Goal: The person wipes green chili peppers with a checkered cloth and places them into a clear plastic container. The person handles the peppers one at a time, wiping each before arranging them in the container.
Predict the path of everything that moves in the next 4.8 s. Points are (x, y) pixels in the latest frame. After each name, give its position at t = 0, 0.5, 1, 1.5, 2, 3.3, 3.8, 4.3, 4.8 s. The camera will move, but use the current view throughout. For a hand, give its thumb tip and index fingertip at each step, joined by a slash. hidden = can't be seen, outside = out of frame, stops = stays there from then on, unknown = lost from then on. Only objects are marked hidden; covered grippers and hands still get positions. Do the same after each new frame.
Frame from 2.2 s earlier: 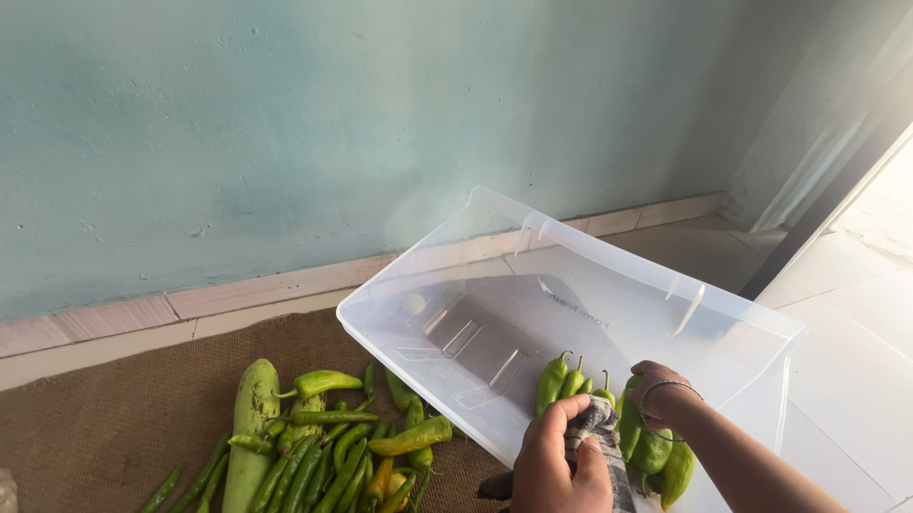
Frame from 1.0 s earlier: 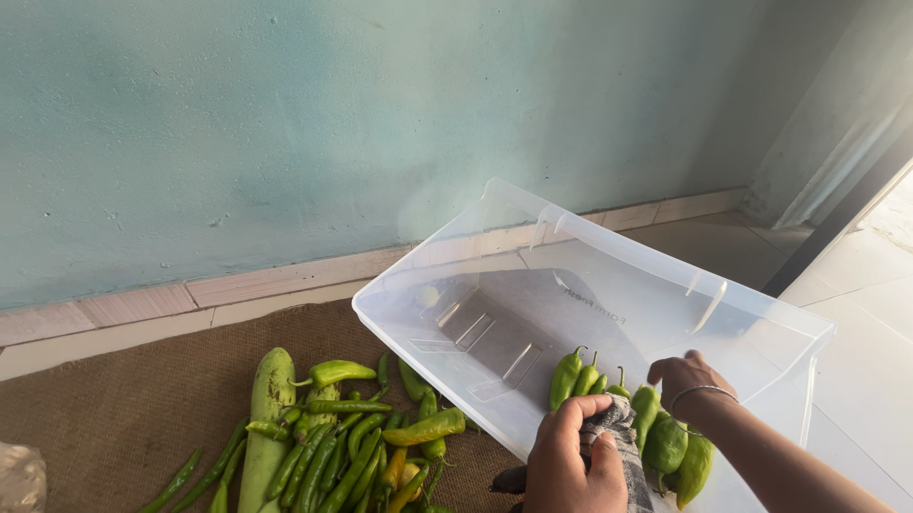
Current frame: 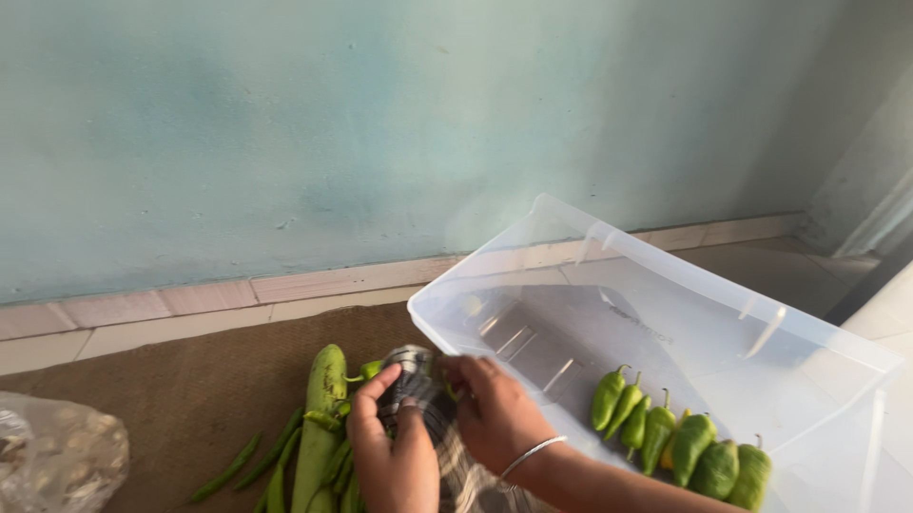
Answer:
checkered cloth: (435, 420) (420, 421) (413, 413) (413, 421) (371, 467) (436, 474) (450, 447) (456, 400) (428, 388)
green chili pepper: hidden hidden hidden hidden hidden (431, 355) (438, 382) (458, 371) (463, 395)
left hand: (410, 401)/(398, 372) (401, 396)/(393, 369) (393, 388)/(388, 362) (392, 395)/(386, 366) (319, 432)/(314, 399) (411, 425)/(417, 402) (428, 392)/(418, 354) (443, 414)/(447, 357) (421, 393)/(405, 339)
right hand: (465, 400)/(444, 368) (441, 368)/(455, 349) (447, 366)/(470, 347) (453, 402)/(448, 381) (389, 435)/(394, 409) (463, 379)/(449, 340) (452, 378)/(439, 367) (479, 349)/(454, 334) (463, 372)/(434, 357)

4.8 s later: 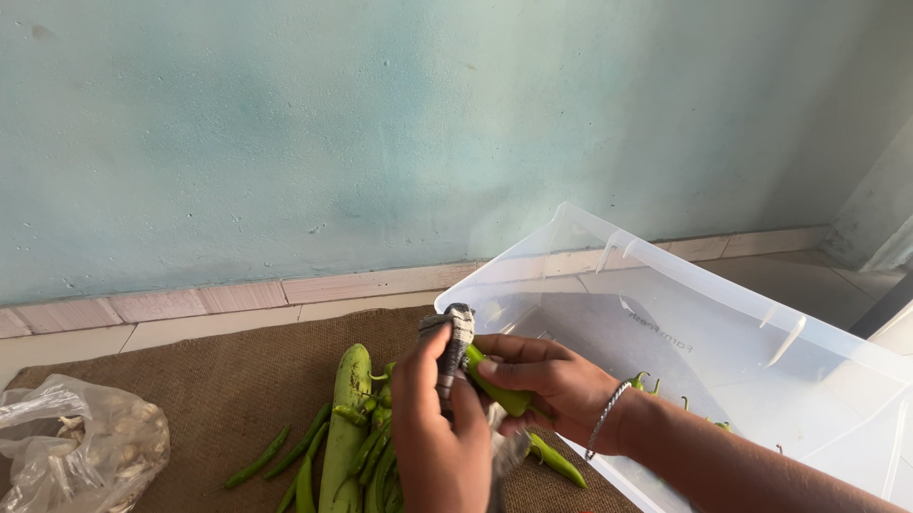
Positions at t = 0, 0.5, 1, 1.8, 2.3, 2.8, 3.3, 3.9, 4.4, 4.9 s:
checkered cloth: (464, 378) (594, 435) (646, 443) (640, 443) (492, 443) (427, 450) (447, 447) (432, 430) (460, 441) (501, 442)
green chili pepper: (499, 382) (575, 332) (683, 416) stops
green chili pepper: hidden (503, 408) (503, 408) (503, 408) (500, 408) (498, 407) (497, 407) (497, 399) (498, 389) (548, 378)
left hand: (456, 383)/(443, 332) (573, 433)/(590, 409) (620, 454)/(630, 419) (614, 455)/(620, 417) (458, 419)/(456, 373) (401, 437)/(407, 393) (423, 443)/(431, 397) (428, 433)/(412, 389) (435, 443)/(439, 396) (478, 450)/(495, 414)
right hand: (495, 365)/(466, 352) (570, 308)/(560, 302) (672, 412)/(672, 395) (653, 429)/(643, 412) (513, 390)/(497, 377) (476, 457)/(477, 417) (500, 449)/(484, 426) (446, 410)/(463, 419) (502, 321)/(490, 348) (545, 303)/(518, 334)

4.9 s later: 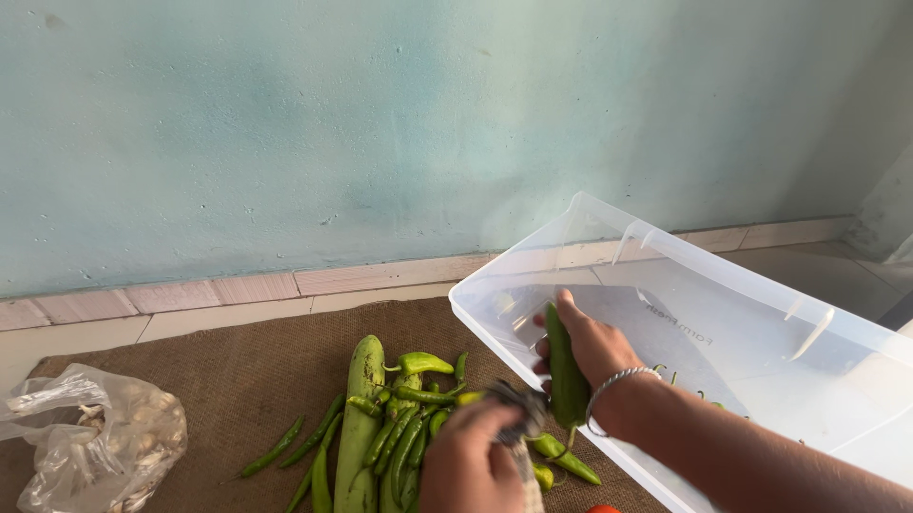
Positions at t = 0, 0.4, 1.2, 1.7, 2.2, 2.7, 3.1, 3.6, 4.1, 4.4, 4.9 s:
checkered cloth: (519, 435) (528, 397) (511, 390) (511, 413) (511, 426) (505, 448) (499, 420) (521, 430) (513, 409) (509, 443) (500, 417)
green chili pepper: (565, 370) (547, 376) (544, 414) (537, 392) (528, 382) (513, 374) (519, 383) (538, 372) (536, 377) (538, 396) (529, 385)
left hand: (496, 442)/(512, 407) (518, 443)/(534, 383) (510, 400)/(502, 366) (499, 406)/(491, 364) (497, 411)/(493, 369) (486, 400)/(485, 359) (496, 384)/(473, 342) (499, 397)/(504, 356) (499, 421)/(510, 348) (522, 438)/(502, 383) (507, 398)/(478, 357)
right hand: (564, 296)/(535, 326) (531, 308)/(495, 335) (528, 352)/(505, 352) (525, 358)/(506, 342) (540, 365)/(508, 344) (497, 412)/(485, 368) (496, 409)/(498, 373) (513, 405)/(506, 352) (520, 393)/(504, 353) (562, 383)/(546, 361) (534, 370)/(511, 357)

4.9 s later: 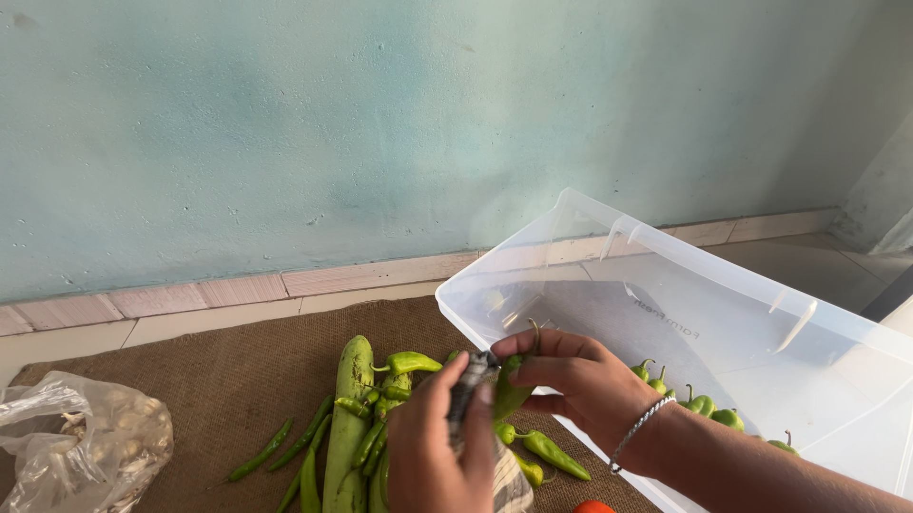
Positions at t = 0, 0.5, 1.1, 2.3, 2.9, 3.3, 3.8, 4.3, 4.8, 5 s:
checkered cloth: (482, 420) (485, 432) (498, 416) (641, 413) (641, 414) (643, 417) (445, 432) (442, 408) stops
green chili pepper: (511, 388) (519, 379) (529, 391) (663, 390) (663, 395) (659, 397) (652, 400) stops
left hand: (489, 400)/(460, 360) (509, 422)/(484, 387) (507, 417)/(499, 362) (626, 441)/(634, 391) (621, 436)/(628, 390) (619, 443)/(627, 395) (408, 419)/(418, 371) (467, 420)/(466, 391) (464, 422)/(462, 394) (460, 418)/(455, 390)
right hand: (516, 372)/(494, 358) (524, 359)/(513, 337) (527, 341)/(503, 318) (653, 357)/(683, 350) (691, 409)/(673, 399) (608, 372)/(593, 361) (463, 402)/(454, 397) (477, 432)/(490, 402) (514, 448)/(514, 439) (476, 443)/(475, 430)

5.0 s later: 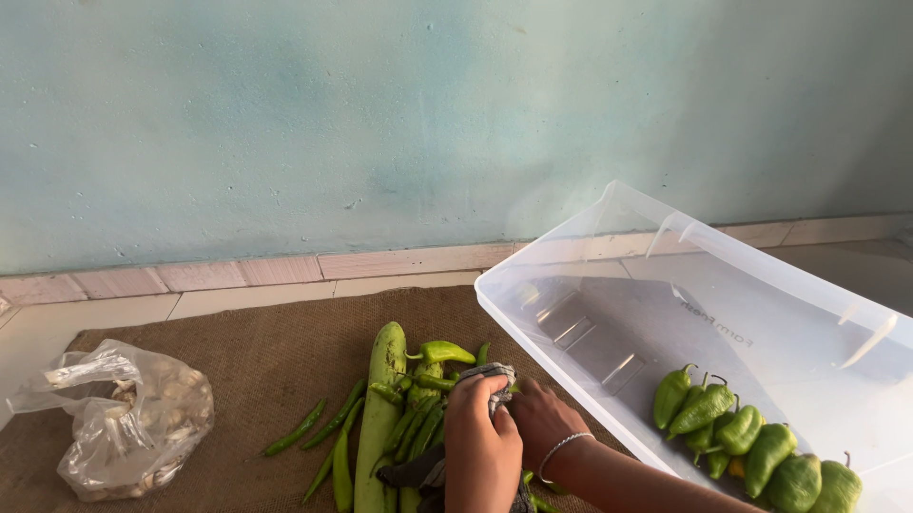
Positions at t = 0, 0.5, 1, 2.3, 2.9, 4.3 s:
checkered cloth: (488, 399) (509, 466) (503, 459) (547, 428) (552, 422) (527, 474)
green chili pepper: (523, 385) (514, 380) (533, 368) (584, 324) (576, 328) (564, 353)
left hand: (502, 411)/(499, 382) (505, 400)/(485, 357) (536, 403)/(519, 354) (559, 364)/(541, 328) (563, 396)/(568, 346) (550, 401)/(536, 378)
right hand: (513, 436)/(512, 422) (526, 328)/(519, 354) (528, 322)/(525, 322) (577, 321)/(577, 318) (571, 329)/(556, 331) (579, 328)/(583, 316)

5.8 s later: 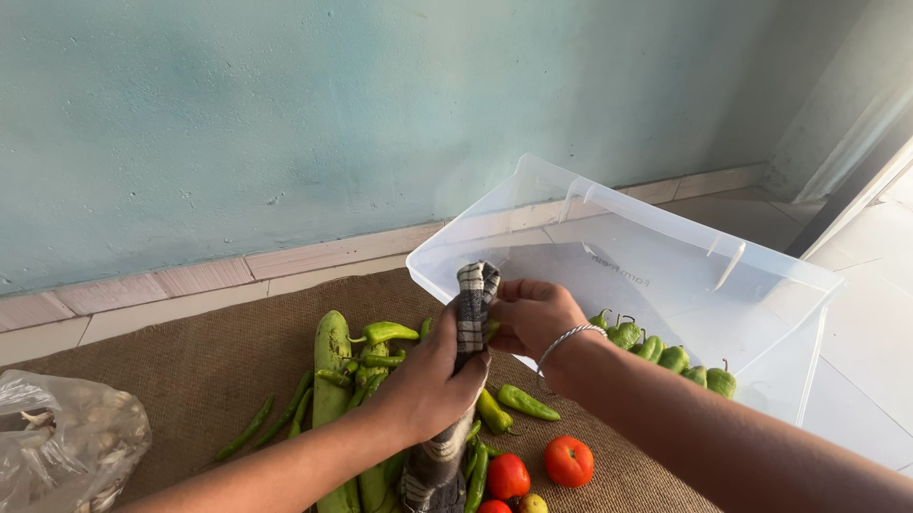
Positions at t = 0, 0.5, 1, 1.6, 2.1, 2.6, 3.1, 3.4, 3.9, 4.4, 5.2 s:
checkered cloth: (456, 392) (484, 442) (489, 411) (477, 404) (570, 385) (612, 396) (607, 404) (609, 399) (604, 406) (606, 403) (465, 367)
green chili pepper: (489, 329) (499, 386) (486, 328) (536, 321) (608, 304) (664, 310) (649, 313) (634, 312) (621, 307) (620, 318) (607, 316)
left hand: (487, 355)/(472, 303) (502, 390)/(490, 375) (508, 352)/(487, 328) (509, 329)/(504, 325) (582, 307)/(572, 285) (632, 323)/(622, 292) (627, 337)/(618, 320) (604, 336)/(595, 320) (593, 337)/(585, 312) (595, 336)/(582, 316) (502, 301)/(495, 277)
right hand: (490, 303)/(483, 298) (489, 320)/(477, 321) (505, 273)/(491, 294) (532, 283)/(526, 288) (592, 306)/(596, 276) (654, 320)/(649, 296) (644, 330)/(633, 313) (622, 330)/(617, 310) (600, 342)/(609, 325) (632, 362)/(603, 338) (505, 308)/(498, 281)

